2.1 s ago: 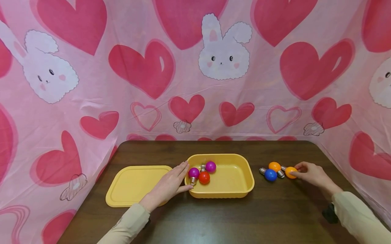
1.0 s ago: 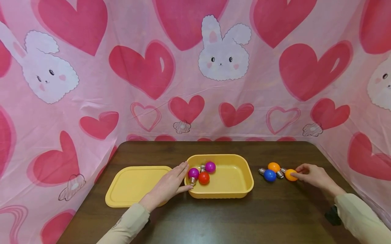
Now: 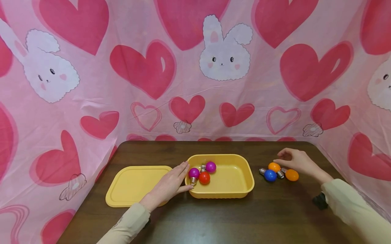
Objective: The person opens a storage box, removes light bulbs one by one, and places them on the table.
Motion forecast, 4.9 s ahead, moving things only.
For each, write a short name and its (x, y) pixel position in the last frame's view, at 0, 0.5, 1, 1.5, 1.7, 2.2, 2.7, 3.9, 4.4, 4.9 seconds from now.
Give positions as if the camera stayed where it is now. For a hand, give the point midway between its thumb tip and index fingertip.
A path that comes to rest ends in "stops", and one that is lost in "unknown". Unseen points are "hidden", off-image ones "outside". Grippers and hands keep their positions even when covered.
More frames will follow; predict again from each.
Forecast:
purple light bulb: (210, 167) (210, 167) (210, 167) (210, 167) (210, 167) (209, 167) (209, 167) (215, 170) (221, 170) (236, 161)
right hand: (278, 161) (255, 160) (233, 163) (219, 165) (215, 165) (211, 166) (208, 168) (214, 173) (222, 173) (237, 163)

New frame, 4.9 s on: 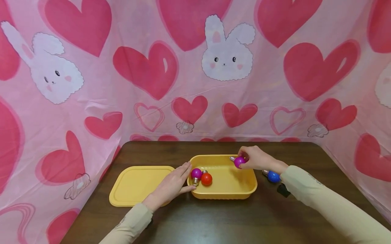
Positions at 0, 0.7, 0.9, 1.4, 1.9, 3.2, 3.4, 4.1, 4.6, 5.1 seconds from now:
purple light bulb: (238, 161) (270, 152) (281, 154) (303, 163) (309, 171) (308, 178) stops
right hand: (240, 164) (272, 155) (284, 156) (308, 165) (315, 174) (315, 178) (315, 178) (301, 168) (278, 165) (258, 167)

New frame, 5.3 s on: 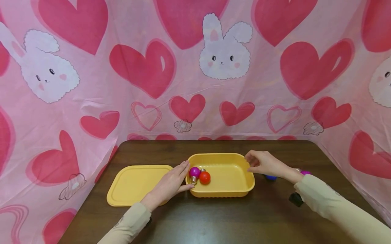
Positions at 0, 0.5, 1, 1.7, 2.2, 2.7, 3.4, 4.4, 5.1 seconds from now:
red light bulb: (205, 177) (205, 177) (205, 177) (205, 177) (204, 177) (211, 174) (237, 161) (280, 169) (289, 181)
right hand: (247, 167) (226, 173) (213, 175) (204, 179) (203, 180) (211, 178) (236, 164) (281, 172) (290, 184)

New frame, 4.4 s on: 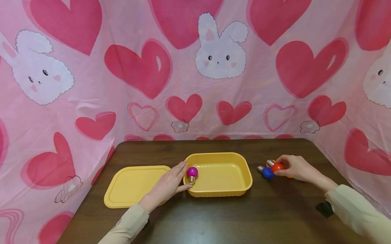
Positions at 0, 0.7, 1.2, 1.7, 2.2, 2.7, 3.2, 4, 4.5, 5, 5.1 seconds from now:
red light bulb: (277, 167) (286, 180) (285, 184) stops
right hand: (278, 171) (287, 182) (286, 188) (285, 187) (286, 186) (289, 184) (288, 177) (243, 164) (221, 168) (206, 172) (203, 173)

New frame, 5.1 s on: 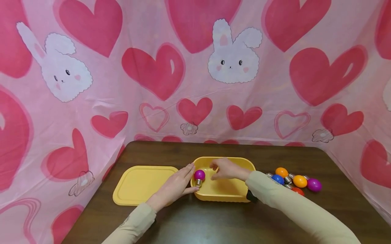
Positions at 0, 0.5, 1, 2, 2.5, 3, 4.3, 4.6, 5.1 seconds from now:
purple light bulb: (200, 176) (200, 176) (199, 177) (203, 185) (209, 180) (225, 172) (298, 178) (308, 182) (318, 191)
right hand: (211, 176) (201, 176) (199, 177) (203, 187) (209, 183) (225, 175) (301, 180) (313, 184) (323, 193)

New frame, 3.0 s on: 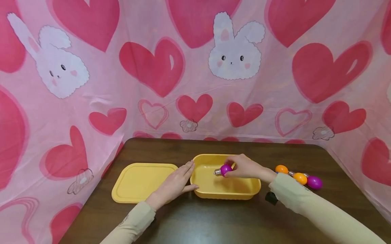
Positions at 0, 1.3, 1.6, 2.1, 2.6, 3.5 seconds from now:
purple light bulb: (225, 170) (299, 176) (309, 181) (318, 189) (316, 193) hidden
right hand: (225, 173) (302, 179) (314, 183) (323, 191) (321, 196) unknown

